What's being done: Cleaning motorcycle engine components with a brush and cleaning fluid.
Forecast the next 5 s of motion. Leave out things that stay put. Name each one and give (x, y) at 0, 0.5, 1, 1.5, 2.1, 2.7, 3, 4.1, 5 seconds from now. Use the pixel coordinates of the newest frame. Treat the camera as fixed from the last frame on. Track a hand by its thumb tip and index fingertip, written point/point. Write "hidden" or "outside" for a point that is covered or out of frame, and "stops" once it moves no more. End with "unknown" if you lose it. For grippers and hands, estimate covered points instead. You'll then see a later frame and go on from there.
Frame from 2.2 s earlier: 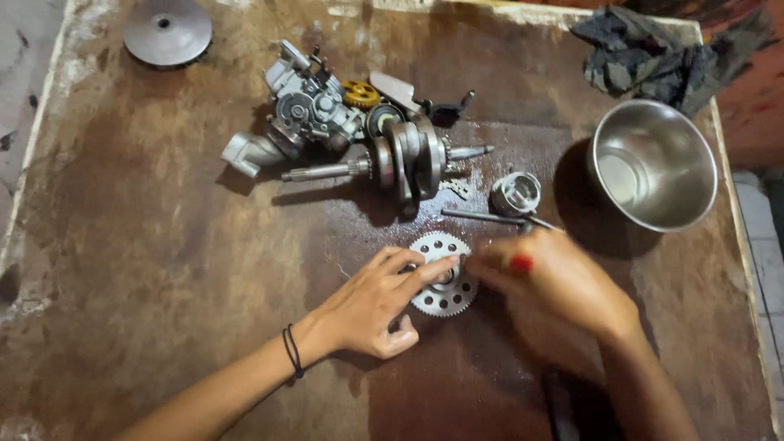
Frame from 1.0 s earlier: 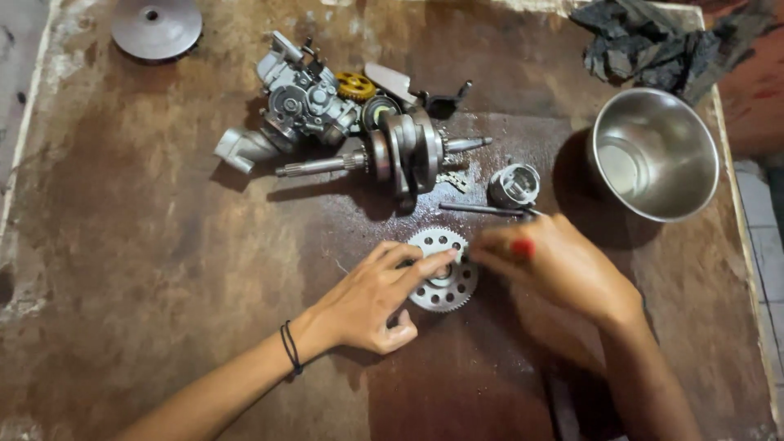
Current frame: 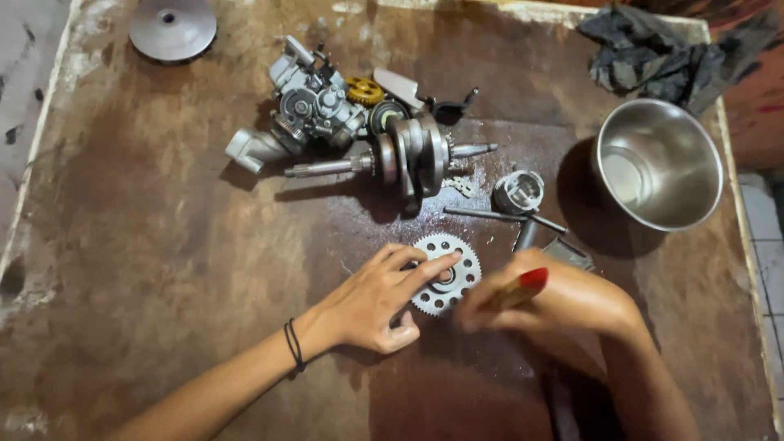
yellow paintbrush with red tip: (500, 296) (492, 279) (491, 260) (490, 301) (493, 303) (491, 288) (495, 304) (497, 296) (503, 309)
right hand: (476, 299)/(469, 290) (481, 315)/(466, 308) (469, 301)/(460, 289) (469, 310)/(461, 302) (471, 313)/(463, 305) (481, 310)/(469, 300) (481, 325)/(467, 315) (470, 297)/(459, 284) (476, 318)/(469, 308)

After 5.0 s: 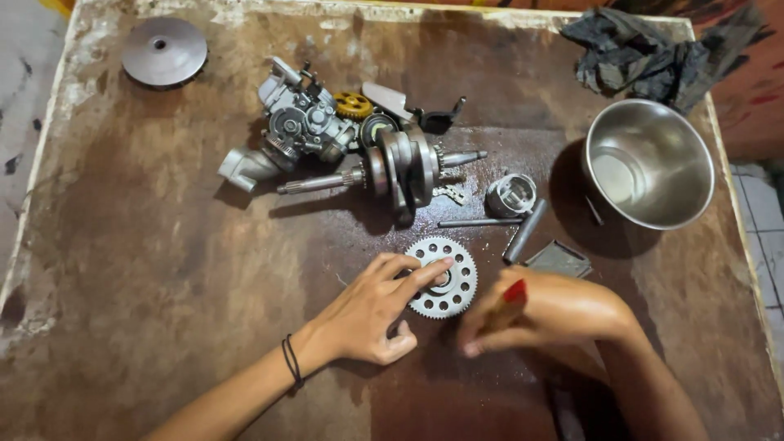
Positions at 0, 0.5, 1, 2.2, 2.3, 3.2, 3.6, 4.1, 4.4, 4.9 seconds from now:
yellow paintbrush with red tip: (495, 312) (481, 299) (489, 265) (480, 278) (472, 309) (478, 296) (498, 250) (485, 285) (484, 302) (485, 280)
right hand: (469, 322)/(461, 313) (458, 313)/(451, 302) (463, 295)/(455, 284) (456, 299)/(446, 287) (454, 308)/(443, 296) (459, 313)/(451, 304) (462, 290)/(451, 278) (467, 301)/(457, 292) (460, 306)/(450, 297) (462, 294)/(455, 284)

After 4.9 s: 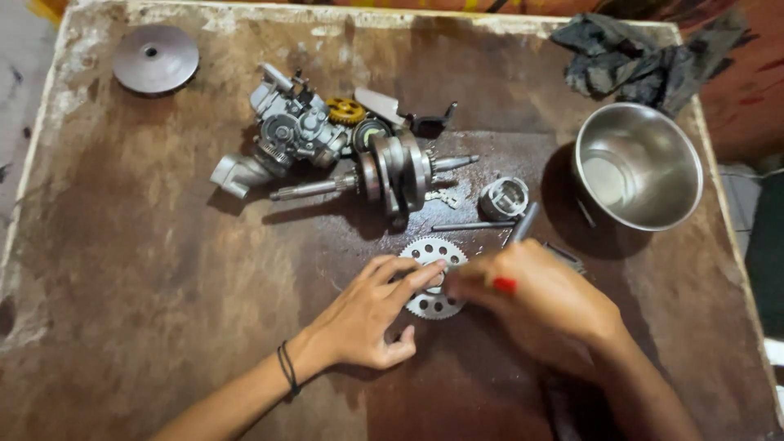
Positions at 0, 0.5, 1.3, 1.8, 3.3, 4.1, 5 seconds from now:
yellow paintbrush with red tip: (479, 283) (480, 258) (472, 293) (482, 285) (476, 282) (484, 258) (477, 249)
left hand: (407, 333)/(441, 260) (408, 331)/(440, 257) (405, 331)/(438, 257) (405, 329)/(439, 255) (402, 333)/(435, 257) (404, 312)/(425, 246) (424, 318)/(411, 235)
right hand: (457, 297)/(450, 287) (460, 293)/(448, 282) (458, 299)/(447, 294) (459, 295)/(449, 286) (452, 297)/(445, 288) (458, 293)/(452, 281) (441, 256)/(441, 248)

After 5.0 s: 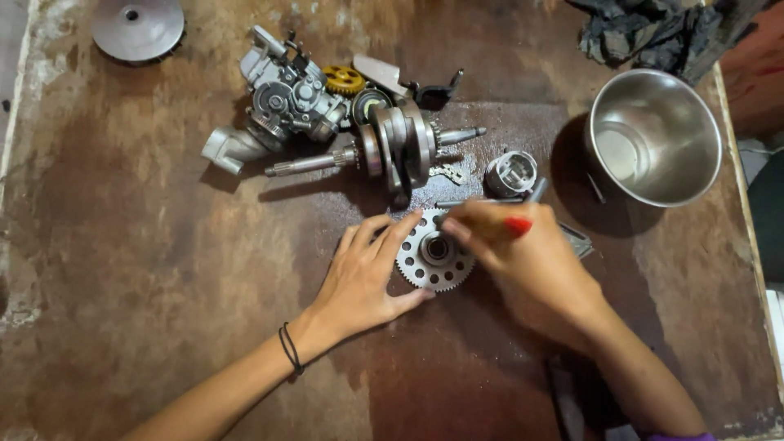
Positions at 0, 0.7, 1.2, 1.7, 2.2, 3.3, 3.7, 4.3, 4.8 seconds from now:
yellow paintbrush with red tip: (486, 225) (507, 225) (505, 217) (443, 240) (462, 272) (464, 255) (472, 248) (475, 224) (467, 243)
left hand: (428, 295)/(416, 210) (429, 296)/(410, 208) (431, 295)/(408, 207) (429, 298)/(399, 197) stops
right hand: (448, 232)/(448, 224) (463, 230)/(467, 225) (458, 231)/(462, 223) (427, 250)/(420, 224) (433, 261)/(435, 241) (427, 253)/(435, 262) (426, 247)/(430, 251) (427, 238)/(429, 235) (425, 247)/(436, 250)

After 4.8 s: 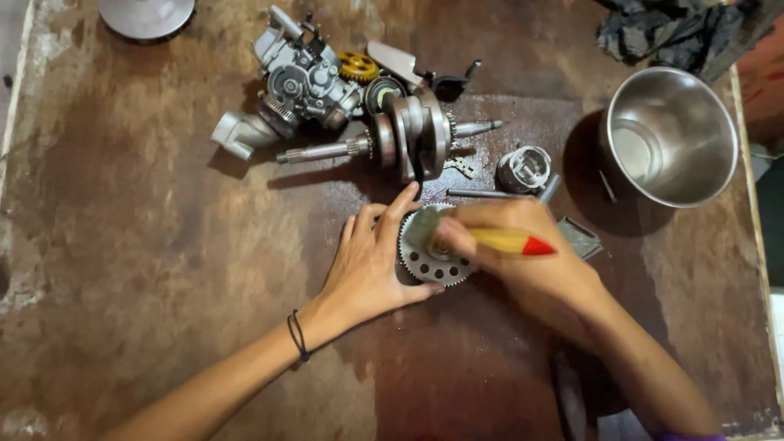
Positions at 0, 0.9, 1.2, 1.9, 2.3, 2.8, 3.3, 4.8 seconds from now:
yellow paintbrush with red tip: (480, 238) (494, 225) (498, 218) (476, 271) (483, 239) (468, 286) (481, 263) (493, 240)
right hand: (438, 240)/(447, 244) (449, 231)/(451, 236) (450, 226)/(446, 231) (446, 245)/(445, 240) (447, 236)/(450, 237) (439, 254)/(442, 252) (448, 244)/(451, 243) (457, 240)/(455, 236)

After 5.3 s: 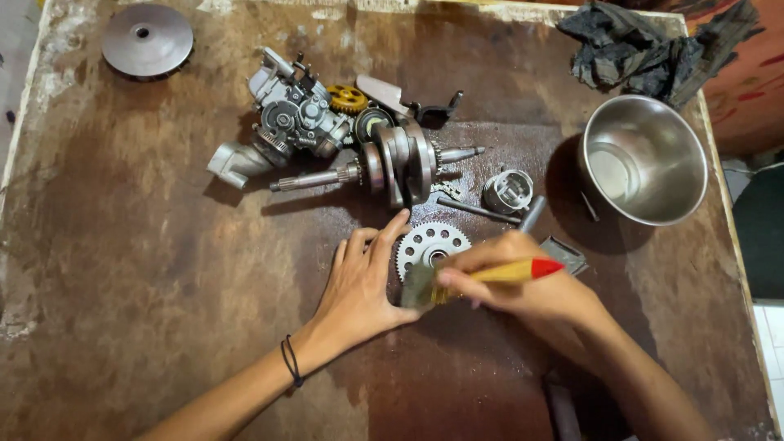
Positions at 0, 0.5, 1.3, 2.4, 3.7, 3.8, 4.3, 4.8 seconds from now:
yellow paintbrush with red tip: (481, 276) (473, 289) (479, 282) (468, 287) (530, 280) (545, 267) (553, 283) (535, 296)
left hand: (423, 312)/(399, 210) (421, 312)/(399, 209) (419, 310)/(400, 212) (423, 308)/(400, 213) (430, 304)/(418, 225) (428, 306)/(435, 244) (430, 304)/(443, 262) (431, 303)/(441, 255)
right hand: (443, 260)/(440, 256) (442, 265)/(437, 259) (447, 264)/(442, 258) (445, 263)/(446, 256) (509, 257)/(502, 247) (518, 257)/(508, 245) (520, 274)/(509, 266) (502, 286)/(496, 276)

